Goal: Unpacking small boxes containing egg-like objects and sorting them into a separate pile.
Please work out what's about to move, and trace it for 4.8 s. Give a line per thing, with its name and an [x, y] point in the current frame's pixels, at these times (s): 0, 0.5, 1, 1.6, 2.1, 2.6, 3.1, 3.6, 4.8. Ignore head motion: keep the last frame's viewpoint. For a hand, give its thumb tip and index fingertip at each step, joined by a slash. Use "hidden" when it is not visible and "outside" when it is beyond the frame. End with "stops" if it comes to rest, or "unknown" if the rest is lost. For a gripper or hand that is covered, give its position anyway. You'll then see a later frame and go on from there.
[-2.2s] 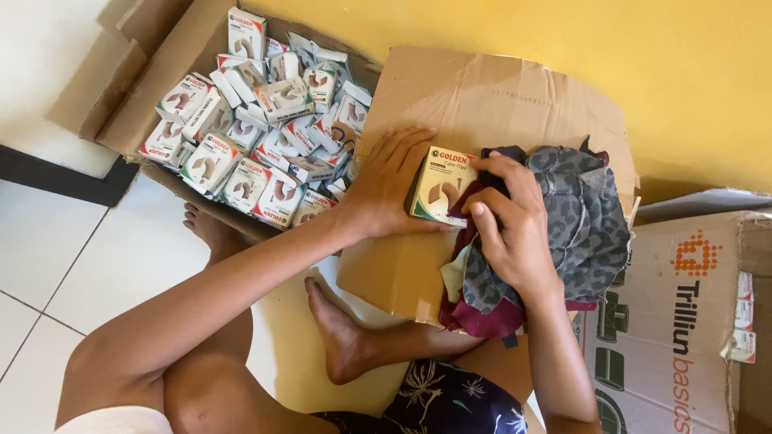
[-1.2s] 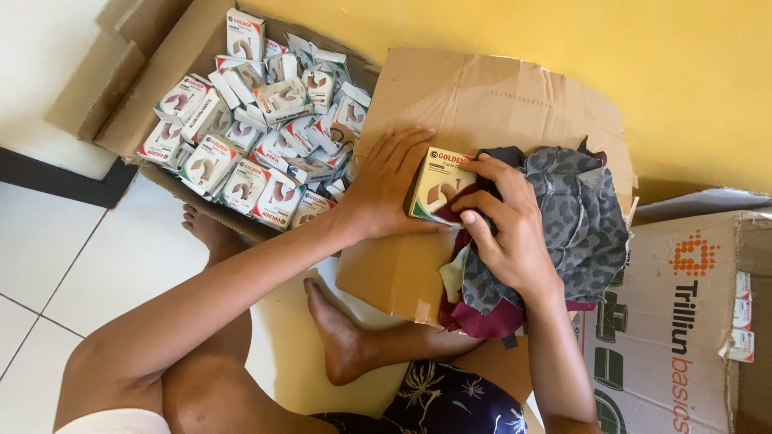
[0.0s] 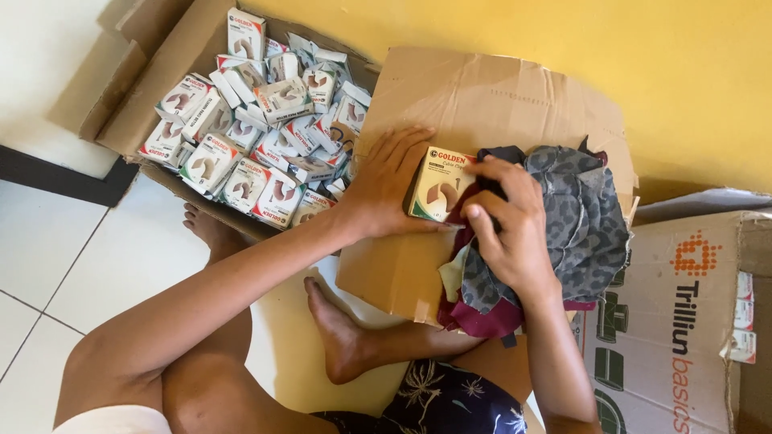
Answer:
right hand: [468, 204]/[468, 203] [475, 194]/[472, 170] [452, 215]/[447, 190] [444, 225]/[436, 191] [449, 200]/[445, 163] [450, 196]/[462, 146] [449, 198]/[450, 157] [438, 215]/[435, 178] [449, 197]/[450, 159]

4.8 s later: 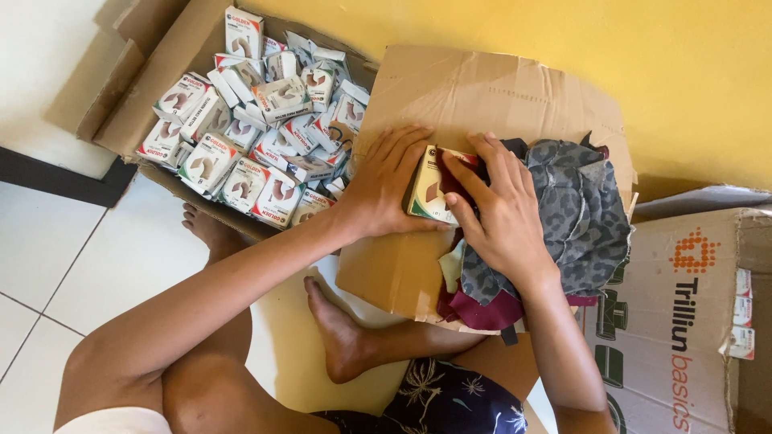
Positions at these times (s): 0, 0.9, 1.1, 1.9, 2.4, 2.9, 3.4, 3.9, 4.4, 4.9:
left hand: [444, 225]/[427, 145] [442, 222]/[425, 140] [444, 226]/[426, 137] [442, 225]/[430, 135] [443, 226]/[430, 131] [442, 228]/[431, 136] [444, 228]/[430, 132] [442, 220]/[427, 132] [429, 219]/[451, 132] [447, 232]/[457, 140]
right hand: [448, 194]/[449, 156] [438, 231]/[431, 211] [451, 203]/[444, 177] [463, 211]/[462, 211] [477, 195]/[469, 191] [463, 213]/[456, 203] [467, 192]/[471, 159] [440, 223]/[442, 191] [473, 199]/[470, 176] [493, 184]/[488, 171]

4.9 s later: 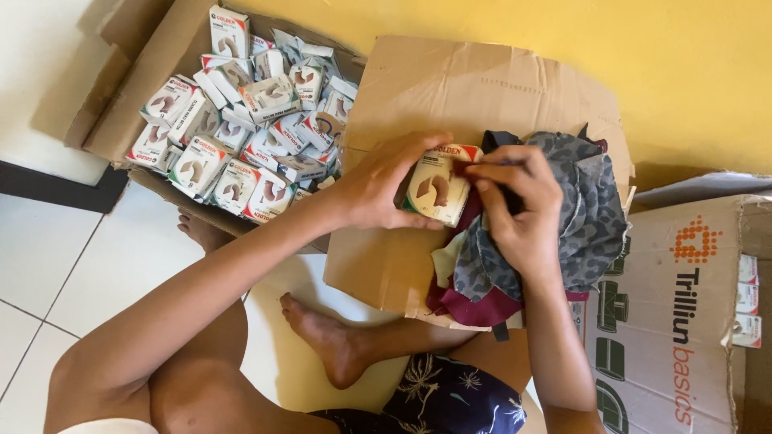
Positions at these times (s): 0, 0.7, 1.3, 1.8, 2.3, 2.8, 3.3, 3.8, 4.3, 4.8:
right hand: [484, 180]/[478, 167] [469, 202]/[463, 191] [467, 190]/[480, 138] [494, 189]/[485, 187] [476, 197]/[459, 182] [473, 195]/[464, 173] [465, 201]/[482, 151] [507, 176]/[518, 161] [478, 193]/[472, 179] [482, 188]/[477, 176]

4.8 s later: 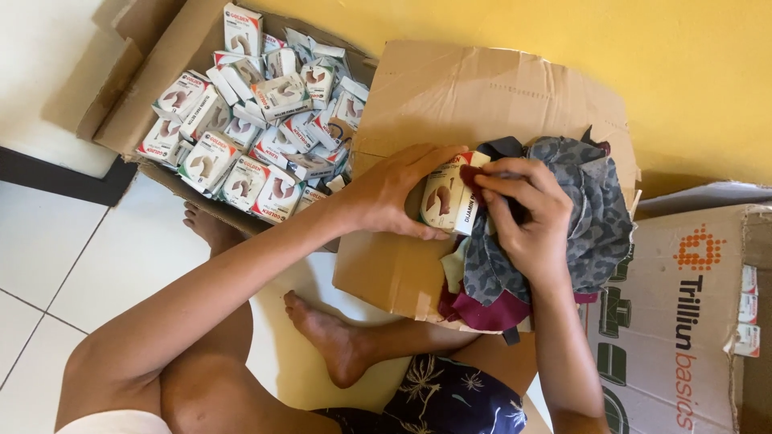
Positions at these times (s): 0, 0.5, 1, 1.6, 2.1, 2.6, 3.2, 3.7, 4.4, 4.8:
right hand: [491, 190]/[486, 178] [498, 225]/[471, 213] [489, 205]/[480, 195] [466, 227]/[472, 214] [474, 205]/[484, 190] [480, 207]/[477, 196] [492, 230]/[484, 209] [486, 241]/[482, 204] [501, 203]/[502, 163] [504, 219]/[494, 179]

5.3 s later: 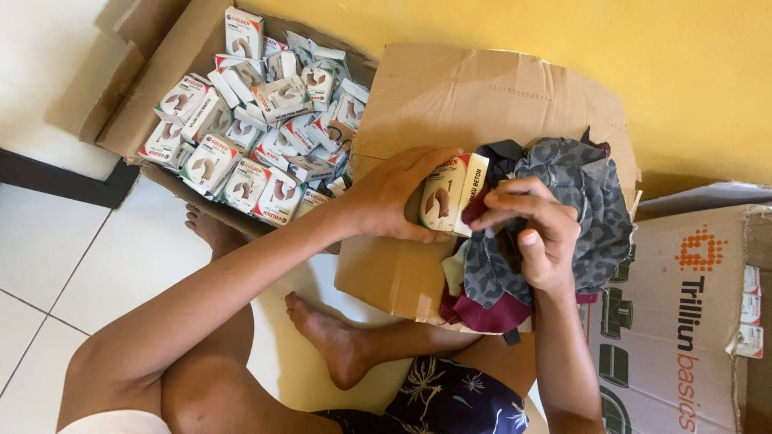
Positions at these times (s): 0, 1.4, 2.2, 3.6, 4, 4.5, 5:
right hand: [519, 230]/[490, 198] [492, 239]/[488, 202] [494, 217]/[489, 191] [497, 208]/[504, 172] [478, 210]/[488, 194] [475, 217]/[495, 203] [479, 232]/[493, 201]

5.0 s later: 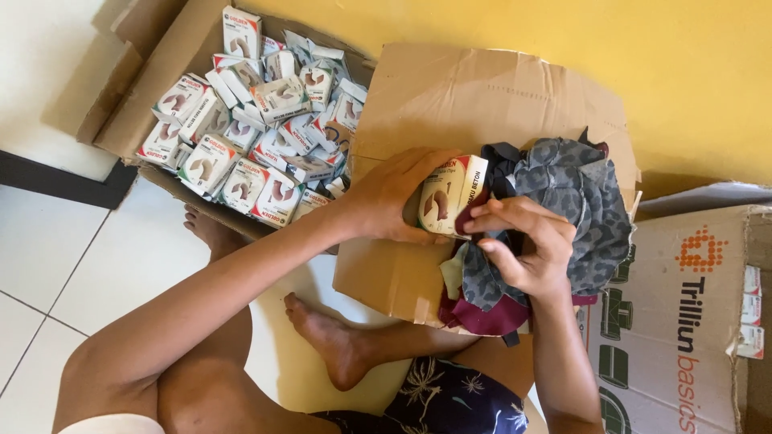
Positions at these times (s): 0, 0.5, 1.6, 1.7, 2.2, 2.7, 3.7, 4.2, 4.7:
right hand: [477, 233]/[490, 202] [486, 211]/[505, 167] [492, 255]/[508, 184] [491, 237]/[516, 171] [489, 246]/[506, 175] [484, 255]/[481, 203] [482, 233]/[505, 166] [501, 216]/[509, 166] [520, 241]/[501, 192]

